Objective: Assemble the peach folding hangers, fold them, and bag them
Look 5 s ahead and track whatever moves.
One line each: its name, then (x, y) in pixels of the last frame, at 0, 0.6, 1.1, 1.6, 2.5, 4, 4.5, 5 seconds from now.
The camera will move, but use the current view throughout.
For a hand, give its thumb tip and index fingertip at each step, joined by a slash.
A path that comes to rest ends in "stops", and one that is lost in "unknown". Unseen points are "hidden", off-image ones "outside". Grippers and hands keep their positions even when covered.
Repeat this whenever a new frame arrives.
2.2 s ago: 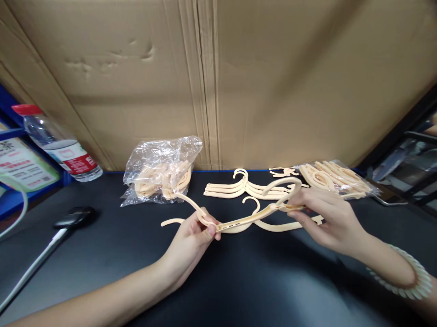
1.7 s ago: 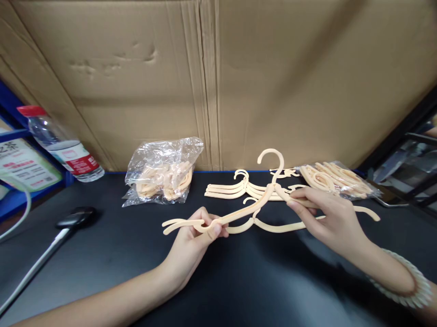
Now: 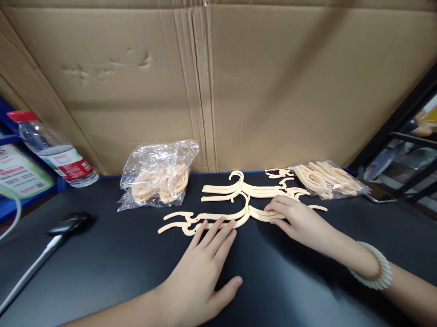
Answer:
peach folding hanger: (240, 191) (240, 191) (240, 191) (240, 191) (240, 191) (240, 191) (242, 186) (264, 170)
peach hanger end piece: hidden hidden hidden hidden hidden (226, 227) (216, 217) (199, 216)
left hand: (235, 279)/(242, 236) (230, 271)/(244, 239) (230, 271)/(247, 250) (229, 268)/(246, 248) (229, 268)/(246, 249) (230, 234)/(228, 245) (222, 223)/(219, 231) (223, 225)/(215, 227)
right hand: (274, 216)/(266, 216) (288, 194)/(280, 196) (299, 177)/(292, 177) (299, 181)/(284, 180) (278, 186)/(274, 181) (270, 207)/(259, 200) (273, 194)/(271, 195) (291, 184)/(292, 181)

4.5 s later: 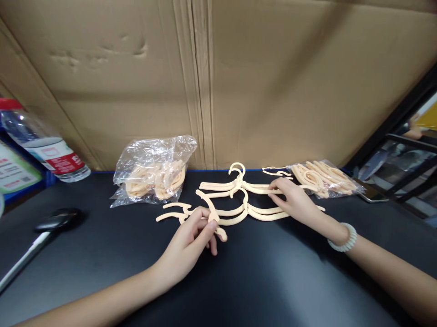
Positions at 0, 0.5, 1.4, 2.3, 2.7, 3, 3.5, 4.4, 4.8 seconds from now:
peach folding hanger: (240, 183) (263, 167) (276, 190) (277, 191) (270, 192) (256, 187) (264, 162) (251, 227) (249, 219)
peach hanger end piece: (213, 214) (196, 213) (196, 216) (197, 213) (197, 213) (190, 210) (182, 186) (179, 234) (176, 227)
left hand: (219, 221)/(216, 229) (220, 222)/(211, 225) (216, 224)/(212, 228) (216, 225)/(214, 229) (219, 223)/(210, 227) (214, 223)/(200, 224) (219, 223)/(212, 230) (233, 285)/(245, 289) (229, 280)/(247, 268)
right hand: (271, 192)/(269, 193) (290, 182)/(291, 179) (291, 189)/(289, 189) (292, 188)/(288, 187) (291, 187)/(287, 187) (291, 193)/(284, 192) (296, 187)/(290, 185) (278, 231)/(283, 226) (278, 235)/(283, 227)

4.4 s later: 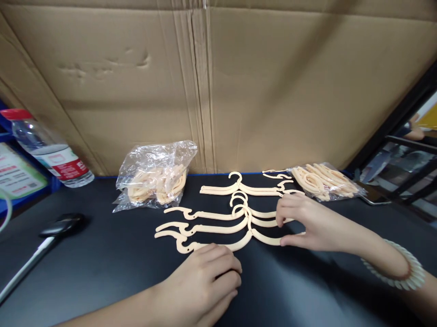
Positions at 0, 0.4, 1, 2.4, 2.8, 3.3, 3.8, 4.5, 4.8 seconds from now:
peach folding hanger: (251, 232) (249, 224) (248, 218) stops
peach hanger end piece: (180, 239) (178, 232) (180, 233) (175, 228) stops
peach hanger end piece: hidden hidden hidden hidden hidden hidden (287, 172) (213, 226) (204, 221)
left hand: (233, 290)/(245, 295) (229, 285)/(247, 273) (226, 285)/(244, 272) (228, 287)/(245, 273) (228, 284)/(246, 273) (228, 283)/(247, 272) (230, 277)/(245, 269) (220, 227)/(220, 236) (220, 226)/(213, 234)
right hand: (278, 235)/(283, 231) (278, 240)/(283, 231) (281, 221)/(288, 220) (291, 183)/(288, 179) (287, 183)/(288, 182) (290, 181)/(293, 186) (293, 177)/(288, 175) (258, 254)/(238, 233) (275, 196)/(270, 194)

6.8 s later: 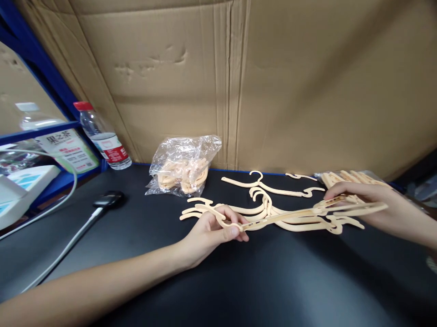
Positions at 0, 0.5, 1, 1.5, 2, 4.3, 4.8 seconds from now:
peach folding hanger: (315, 211) (313, 213) (303, 200) (292, 190) (292, 164) (270, 224) (270, 224)
peach hanger end piece: (218, 215) (220, 217) (216, 215) (213, 214) (210, 176) (199, 220) (199, 220)
left hand: (244, 230)/(236, 229) (244, 230)/(233, 230) (243, 223)/(232, 226) (241, 220)/(228, 222) (245, 227)/(238, 235) (254, 287)/(275, 280) (253, 286)/(274, 279)
right hand: (329, 200)/(327, 202) (328, 202)/(323, 202) (327, 203)/(320, 202) (326, 207)/(319, 206) (328, 202)/(319, 197) unknown

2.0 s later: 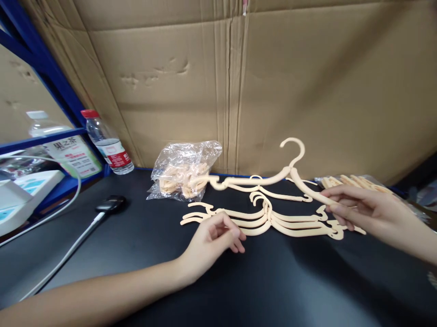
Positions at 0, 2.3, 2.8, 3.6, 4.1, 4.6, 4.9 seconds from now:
peach folding hanger: (291, 170) (271, 229) stops
peach hanger end piece: (211, 181) (199, 227) stops
peach hanger end piece: (300, 181) (300, 181) (300, 181) (296, 178) (294, 180) (286, 182) (288, 188)
left hand: (245, 232)/(238, 240) (254, 294)/(276, 286) (254, 293)/(275, 285) (252, 290)/(273, 285) (252, 290)/(272, 283) (254, 292)/(274, 287) (258, 299)/(276, 296)

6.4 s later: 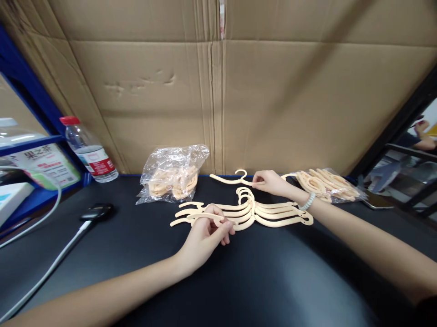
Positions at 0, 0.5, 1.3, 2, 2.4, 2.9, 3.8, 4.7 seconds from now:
peach folding hanger: (242, 181) (276, 184) (285, 206) (280, 222) (278, 230) (277, 223) (282, 195) (259, 225)
peach hanger end piece: (214, 218) (211, 205) (209, 212) (207, 218) (201, 218) (198, 220) (209, 206) (192, 231)
left hand: (235, 219)/(225, 226) (234, 217)/(227, 221) (225, 227)/(221, 228) (225, 231)/(216, 234) (219, 237)/(208, 233) (222, 229)/(208, 231) (241, 270)/(241, 276) (239, 281)/(250, 253)
right hand: (253, 183)/(254, 185) (285, 193)/(280, 193) (290, 212)/(288, 216) (287, 221)/(280, 221) (285, 230)/(280, 233) (283, 228)/(281, 232) (286, 209)/(285, 210) (266, 234)/(262, 208)

